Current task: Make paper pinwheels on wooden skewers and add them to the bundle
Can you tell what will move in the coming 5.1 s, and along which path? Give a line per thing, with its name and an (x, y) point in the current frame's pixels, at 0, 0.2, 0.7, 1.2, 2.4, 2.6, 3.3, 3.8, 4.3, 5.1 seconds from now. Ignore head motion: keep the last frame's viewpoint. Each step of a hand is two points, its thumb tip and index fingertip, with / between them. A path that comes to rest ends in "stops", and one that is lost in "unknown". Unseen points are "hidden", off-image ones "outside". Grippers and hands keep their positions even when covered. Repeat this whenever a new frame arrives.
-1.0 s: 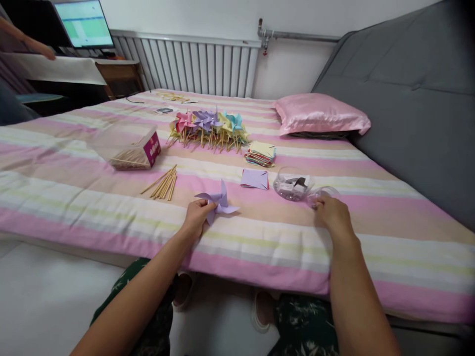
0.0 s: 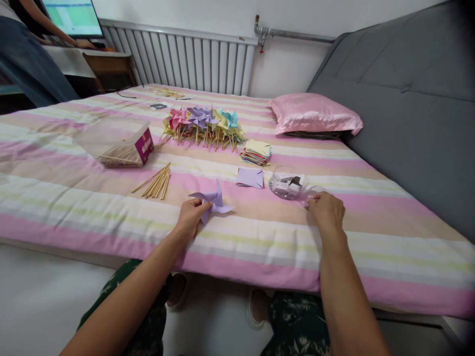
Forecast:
purple paper pinwheel: (213, 203) (214, 202) (221, 193) (217, 200) (215, 192) (217, 192) (220, 193) stops
left hand: (215, 203)/(212, 206) (214, 203)/(212, 206) (221, 195)/(216, 198) (216, 201)/(215, 202) (216, 198)/(215, 203) (218, 198)/(211, 207) stops

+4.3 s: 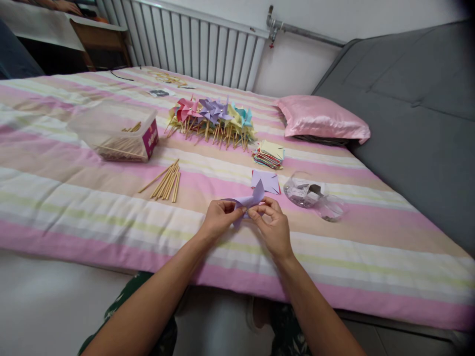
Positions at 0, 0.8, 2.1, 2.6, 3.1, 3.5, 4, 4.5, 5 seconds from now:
purple paper pinwheel: (249, 201) (249, 201) (244, 210) (245, 210) (246, 209) stops
right hand: (250, 210)/(249, 211) (252, 210)/(260, 203) (248, 211)/(247, 212) (249, 210)/(247, 211) (250, 210)/(246, 209) (249, 210)/(246, 209) (252, 209)/(249, 209) (254, 207)/(250, 211) (249, 216)/(249, 213)

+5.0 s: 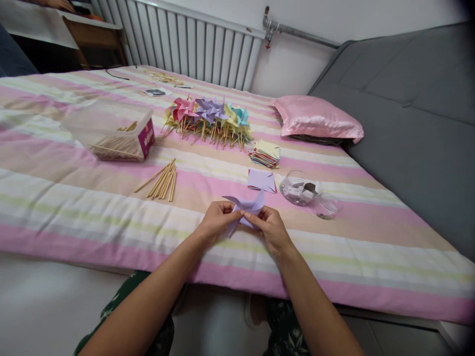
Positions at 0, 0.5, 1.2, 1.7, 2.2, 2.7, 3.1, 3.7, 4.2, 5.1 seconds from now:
purple paper pinwheel: (244, 210) (251, 206) (252, 205) (252, 206) (252, 207) (264, 198) (258, 200) (253, 204) (256, 203) (243, 220)
wooden skewer: hidden hidden hidden hidden (185, 184) (224, 197) (226, 206) (228, 205) (231, 199) (227, 196)
left hand: (248, 213)/(242, 217) (230, 196)/(232, 199) (176, 189)/(168, 188) (172, 193)/(170, 192) (181, 187)/(181, 185) (221, 199)/(220, 197) (228, 208)/(227, 206) (232, 206)/(230, 202) (238, 200)/(240, 200) (223, 199)/(233, 194)
right hand: (245, 214)/(244, 212) (250, 209)/(250, 206) (252, 208)/(251, 204) (252, 208)/(251, 206) (252, 208)/(251, 205) (262, 202)/(264, 202) (256, 203)/(258, 201) (252, 206)/(253, 203) (252, 207)/(252, 202) (251, 217)/(248, 216)

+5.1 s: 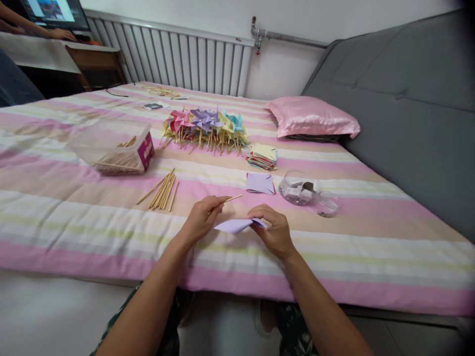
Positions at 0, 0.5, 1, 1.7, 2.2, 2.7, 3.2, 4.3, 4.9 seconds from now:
wooden skewer: (225, 202) (230, 206) (235, 208) stops
left hand: (221, 205)/(230, 199) (225, 209)/(229, 211) (229, 211)/(233, 214) (223, 215)/(232, 214) (222, 216)/(231, 213) (224, 214)/(231, 212) (223, 214)/(232, 212) (226, 212)/(231, 213) (228, 213)/(232, 214)
right hand: (249, 221)/(246, 220) (250, 218)/(247, 217) (251, 217)/(248, 214) (254, 217)/(248, 215) (253, 218)/(249, 215) (252, 218)/(249, 215) (252, 219)/(249, 214) (255, 218)/(250, 216) (258, 217)/(251, 217)

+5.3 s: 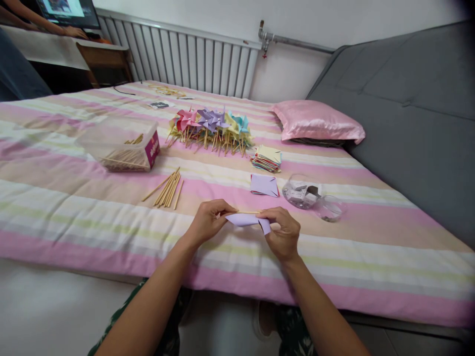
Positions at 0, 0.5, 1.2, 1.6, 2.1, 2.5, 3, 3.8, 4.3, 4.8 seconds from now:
purple paper pinwheel: (248, 221) (251, 214) (239, 188) (257, 194) (263, 187) (263, 186) (260, 185) (267, 189) stops
wooden skewer: (240, 212) (234, 215) (238, 209) (251, 216) (256, 211) (256, 211) (253, 212) (257, 215) (256, 210) (256, 214)
left hand: (231, 214)/(238, 214) (236, 216)/(241, 216) (244, 208)/(240, 208) (262, 219)/(256, 221) (263, 222)/(259, 226) stops
right hand: (263, 218)/(258, 218) (260, 214)/(264, 209) (257, 207)/(255, 206) (256, 210)/(251, 216) (264, 204)/(264, 201) (265, 210)/(274, 194) (257, 211)/(260, 198) (288, 203)/(294, 186) (277, 207)/(272, 195) (269, 211)/(260, 203)

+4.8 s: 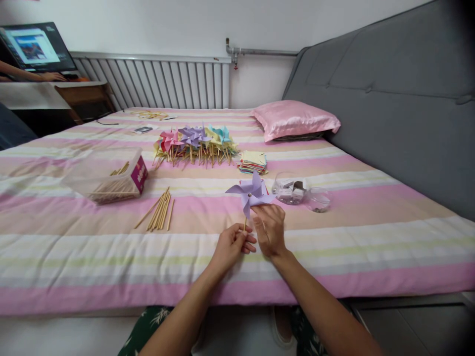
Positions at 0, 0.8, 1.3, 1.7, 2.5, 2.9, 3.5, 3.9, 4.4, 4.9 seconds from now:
purple paper pinwheel: (250, 194) (253, 195) (257, 197) (266, 201) (267, 201) (265, 200) (259, 199) (258, 198) (260, 198) (255, 197)
right hand: (256, 216)/(248, 210) (271, 210)/(261, 203) (264, 205)/(263, 201) (266, 203)/(267, 201) (266, 203)/(268, 204) (267, 203)/(267, 201) (282, 197)/(279, 204) (282, 198)/(278, 191) (291, 195)/(280, 200) (284, 198)/(272, 206)

